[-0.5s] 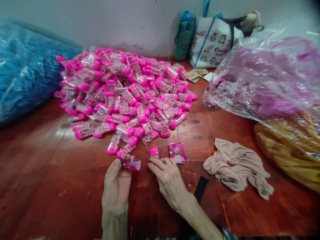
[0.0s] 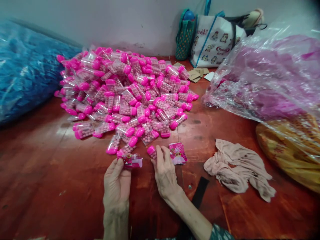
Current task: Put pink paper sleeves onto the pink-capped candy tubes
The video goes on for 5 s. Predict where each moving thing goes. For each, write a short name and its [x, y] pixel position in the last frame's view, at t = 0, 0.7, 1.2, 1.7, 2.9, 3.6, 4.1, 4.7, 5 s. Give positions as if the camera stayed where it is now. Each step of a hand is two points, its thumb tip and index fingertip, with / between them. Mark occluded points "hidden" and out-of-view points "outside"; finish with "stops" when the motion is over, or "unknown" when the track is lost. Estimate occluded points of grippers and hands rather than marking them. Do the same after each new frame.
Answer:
pink printed sleeve: [132, 161] [137, 160] [145, 155] [147, 151] [149, 151] [156, 146] [169, 147] [181, 148] [181, 150]
pink-capped candy tube: [154, 157] [161, 166] [165, 165] [165, 162] [164, 162] [164, 157] [169, 166] [172, 166] [170, 168]
left hand: [123, 159]/[119, 159] [133, 159]/[131, 156] [147, 155]/[139, 142] [148, 153]/[149, 152] [155, 158]/[153, 154] [163, 157]/[163, 152] [167, 163]/[170, 158] [176, 167]/[176, 161] [174, 169]/[168, 154]
right hand: [156, 158]/[153, 149] [158, 170]/[158, 159] [162, 167]/[161, 157] [163, 168]/[163, 157] [166, 169]/[166, 154] [167, 166]/[168, 153] [172, 157]/[169, 157] [176, 156]/[174, 154] [173, 157]/[172, 153]

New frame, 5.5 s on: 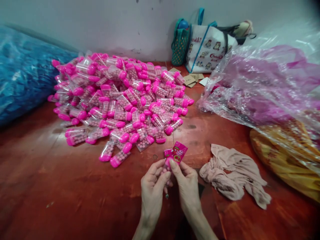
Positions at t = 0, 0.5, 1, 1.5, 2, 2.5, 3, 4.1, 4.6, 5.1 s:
pink printed sleeve: [178, 153] [182, 158] [175, 153] [179, 159] [174, 161] [157, 162] [159, 162] hidden hidden hidden
pink-capped candy tube: [167, 171] [169, 172] [168, 170] [170, 172] [170, 174] [161, 173] [162, 171] hidden hidden hidden
beige cloth rag: [235, 173] [235, 173] [235, 173] [235, 173] [235, 173] [235, 173] [235, 173] [235, 173] [235, 173] [242, 173]
left hand: [169, 171]/[167, 162] [171, 174]/[166, 158] [169, 169]/[162, 155] [172, 171]/[170, 167] [166, 166]/[167, 166] [158, 158]/[164, 159] [163, 162]/[167, 161] unknown
right hand: [171, 162]/[168, 168] [172, 162]/[170, 163] [175, 163]/[168, 169] [173, 162]/[171, 167] [166, 165]/[167, 168] [162, 183]/[161, 162] [164, 178]/[165, 166] unknown

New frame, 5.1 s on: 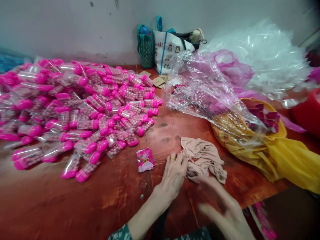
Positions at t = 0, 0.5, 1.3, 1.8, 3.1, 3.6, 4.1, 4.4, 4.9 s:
pink printed sleeve: hidden hidden [145, 159] [147, 161] [134, 170] [129, 171] [131, 174] [124, 171] [126, 172]
left hand: [184, 166]/[188, 164] [182, 168]/[184, 161] [142, 167]/[140, 160] [142, 170]/[141, 163] [137, 168]/[135, 170] [133, 166]/[132, 165] [132, 165]/[130, 170] [129, 165]/[125, 171] [127, 176]/[122, 177]
right hand: [211, 202]/[205, 196] [199, 170]/[198, 169] [153, 163]/[153, 166] [157, 161]/[153, 163] [139, 175]/[136, 185] [137, 176]/[134, 181] [137, 171]/[136, 182] [132, 176]/[133, 178] [134, 176]/[132, 183]

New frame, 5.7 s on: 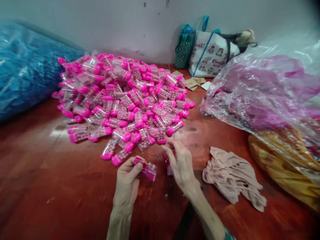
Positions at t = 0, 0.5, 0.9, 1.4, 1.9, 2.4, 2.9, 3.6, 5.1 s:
pink printed sleeve: [146, 168] [136, 164] [143, 160] [152, 162] [156, 158] [149, 153] [153, 153] [150, 150] [146, 146]
pink-capped candy tube: [160, 135] [163, 138] [168, 159] [174, 159] [174, 158] [167, 162] [168, 161] [159, 161] [156, 162]
left hand: [143, 164]/[140, 161] [130, 159]/[129, 156] [141, 161]/[140, 154] [152, 166]/[152, 160] [155, 162]/[153, 155] [154, 158]/[148, 149] [158, 159]/[157, 159] [152, 160]/[156, 162] [155, 160]/[156, 156]
right hand: [167, 150]/[165, 146] [160, 139]/[163, 137] [166, 153]/[169, 161] [174, 152]/[174, 161] [175, 153]/[174, 160] [168, 157]/[169, 160] [173, 161]/[168, 164] [166, 167]/[161, 166] [167, 165]/[163, 168]

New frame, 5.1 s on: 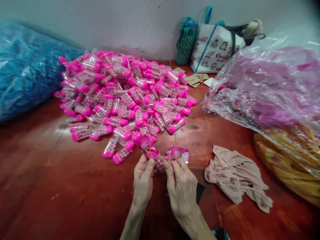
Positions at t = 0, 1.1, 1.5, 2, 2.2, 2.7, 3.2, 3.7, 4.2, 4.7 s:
pink printed sleeve: [146, 145] [167, 151] [169, 150] [157, 144] [159, 147] [159, 148] [161, 148] [177, 152] [188, 158] [188, 163]
pink-capped candy tube: [157, 161] [164, 168] [168, 166] [157, 161] [159, 163] [160, 163] [162, 164] [177, 173] [177, 174] [179, 178]
left hand: [155, 159]/[156, 154] [162, 162]/[159, 159] [167, 164]/[164, 153] [156, 157]/[153, 150] [158, 159]/[155, 153] [159, 159]/[155, 152] [161, 161]/[156, 153] [177, 174]/[175, 165] [180, 178]/[172, 162] [182, 180]/[173, 162]
right hand: [167, 164]/[164, 167] [168, 161]/[163, 163] [170, 158]/[165, 162] [184, 154]/[183, 147] [188, 152]/[185, 148] [189, 161]/[186, 161] [190, 164]/[185, 166] [180, 160]/[178, 170] [182, 167]/[177, 164] [180, 173]/[176, 172]

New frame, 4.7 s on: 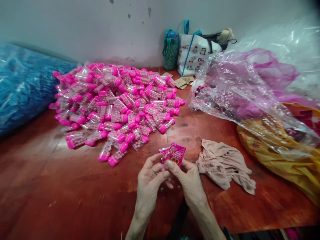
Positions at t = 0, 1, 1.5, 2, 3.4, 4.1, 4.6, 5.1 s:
pink printed sleeve: [175, 155] [161, 157] [162, 156] [164, 159] hidden hidden hidden hidden
left hand: [169, 170]/[162, 157] [162, 161]/[164, 157] [164, 161]/[165, 158] [166, 164]/[164, 155] unknown
right hand: [167, 164]/[165, 165] [162, 178]/[161, 163] [160, 177]/[160, 169] [162, 174]/[161, 170] [224, 198]/[219, 184] [224, 174]/[218, 177] [185, 164]/[186, 164] [176, 160]/[175, 164]

